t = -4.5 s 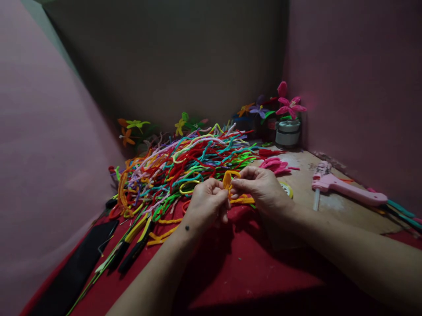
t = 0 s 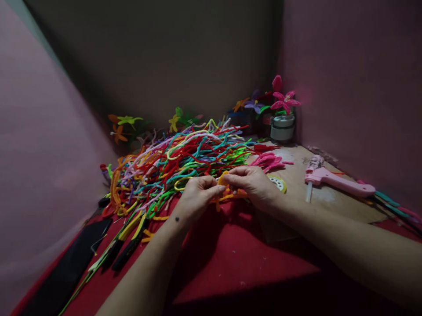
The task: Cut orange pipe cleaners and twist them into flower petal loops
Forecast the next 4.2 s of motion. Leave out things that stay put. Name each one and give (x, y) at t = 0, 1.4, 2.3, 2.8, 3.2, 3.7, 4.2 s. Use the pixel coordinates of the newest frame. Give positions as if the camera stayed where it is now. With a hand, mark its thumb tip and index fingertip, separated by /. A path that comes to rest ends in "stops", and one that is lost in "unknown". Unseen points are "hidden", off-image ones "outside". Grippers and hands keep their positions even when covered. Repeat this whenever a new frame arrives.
orange pipe cleaner petal loop: (223, 181) (230, 183) (230, 180) (220, 187) (219, 184) (218, 187) (214, 188)
left hand: (227, 189)/(223, 197) (231, 196)/(229, 198) (224, 196)/(225, 203) (221, 182)/(216, 187) (220, 185)/(221, 180) (221, 184)/(220, 187) (218, 182)/(216, 189)
right hand: (225, 179)/(227, 185) (228, 169)/(233, 178) (229, 171)/(233, 178) (222, 180)/(227, 193) (218, 188)/(225, 198) (220, 195)/(227, 203) (218, 194)/(225, 201)

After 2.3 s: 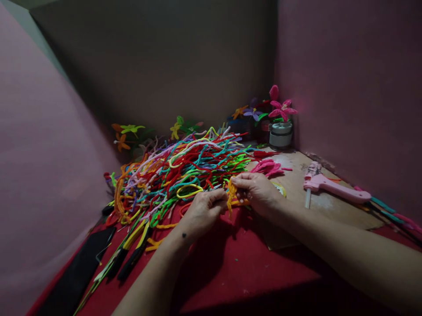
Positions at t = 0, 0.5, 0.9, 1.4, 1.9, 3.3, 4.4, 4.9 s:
orange pipe cleaner petal loop: (231, 189) (222, 196) (221, 193) (220, 196) (217, 197) (222, 185) (226, 186) (226, 187)
left hand: (226, 204)/(227, 211) (223, 191)/(218, 196) (222, 194)/(223, 188) (223, 193)/(222, 195) (220, 191)/(218, 197) (225, 191)/(222, 195) (221, 197)/(226, 201) (224, 193)/(221, 194)
right hand: (230, 180)/(234, 187) (223, 189)/(228, 202) (220, 197)/(227, 206) (222, 204)/(229, 212) (220, 203)/(227, 210) (226, 192)/(229, 191) (228, 194)/(228, 198) (228, 194)/(228, 197)

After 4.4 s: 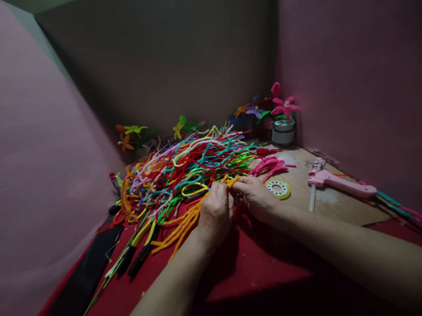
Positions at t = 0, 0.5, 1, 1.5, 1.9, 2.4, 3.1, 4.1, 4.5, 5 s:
left hand: (227, 194)/(232, 198) (229, 189)/(227, 190) (229, 192)/(229, 193) (233, 187)/(232, 192) (235, 188)/(231, 195) (233, 190)/(232, 187) (235, 191)/(235, 187) (236, 189)/(233, 194) (235, 190)/(233, 190) (235, 191)/(235, 199)
right hand: (233, 191)/(233, 194) (234, 191)/(234, 193) (234, 192)/(231, 194) (233, 177)/(234, 188) (234, 175)/(237, 185) (234, 175)/(240, 188) (233, 175)/(239, 188) (233, 178)/(238, 186) (233, 181)/(235, 184) (234, 182)/(236, 182)

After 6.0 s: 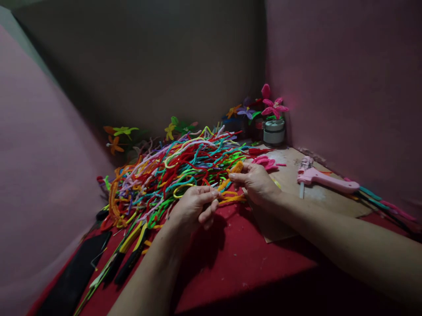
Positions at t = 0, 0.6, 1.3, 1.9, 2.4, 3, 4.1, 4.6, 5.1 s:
orange pipe cleaner petal loop: (231, 176) (230, 179) (230, 176) (219, 193) (220, 194) (218, 202) (214, 197) (214, 197) (214, 202)
left hand: (221, 194)/(220, 201) (227, 196)/(228, 193) (228, 206)/(219, 215) (221, 191)/(220, 194) (219, 191)/(217, 198) (217, 193)/(218, 200) (221, 198)/(222, 198) (221, 199)/(221, 200) (214, 190)/(214, 195)
right hand: (230, 176)/(234, 175) (226, 184)/(229, 182) (228, 177)/(229, 173) (217, 202)/(216, 190) (221, 200)/(228, 207) (221, 210)/(226, 214) (222, 208)/(222, 211) (221, 211)/(222, 214) (216, 207)/(224, 212)

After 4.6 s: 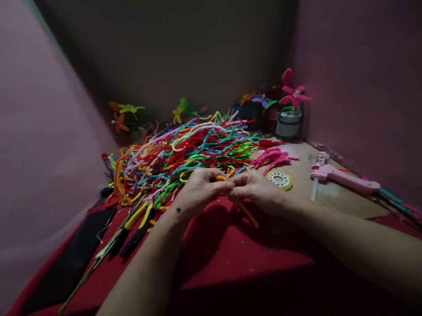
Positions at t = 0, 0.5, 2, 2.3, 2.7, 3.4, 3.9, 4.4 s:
orange pipe cleaner petal loop: (225, 183) (224, 188) (234, 181) (232, 180) (232, 179) (235, 174) (233, 177) (233, 173)
left hand: (232, 186)/(232, 187) (224, 176)/(224, 182) (231, 174)/(227, 180) (232, 180)/(228, 184) (231, 179)/(227, 184) (236, 183)/(232, 190) (235, 182)/(230, 189) (235, 176)/(231, 178)
right hand: (231, 197)/(232, 201) (226, 193)/(234, 199) (231, 181)/(237, 188) (235, 181)/(235, 184) (231, 183)/(231, 183) (233, 174)/(233, 180) (237, 168)/(234, 176) (235, 172)/(236, 178)

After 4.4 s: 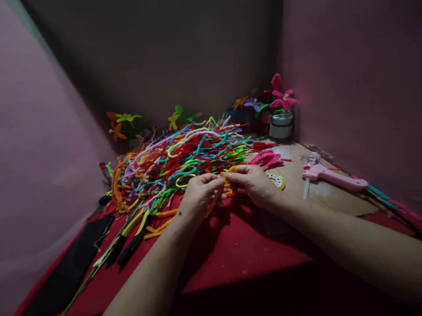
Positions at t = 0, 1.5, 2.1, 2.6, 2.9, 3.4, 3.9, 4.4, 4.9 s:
orange pipe cleaner petal loop: (226, 177) (231, 175) (233, 173) (232, 173) (233, 173) (232, 171) (232, 173) (232, 175) (227, 182)
left hand: (227, 180)/(224, 182) (228, 183)/(227, 187) (225, 183)/(224, 189) (229, 180)/(228, 182) (229, 183)/(224, 188) (223, 181)/(224, 184) (221, 176)/(223, 183) (230, 185)/(227, 192) (231, 185)/(226, 196)

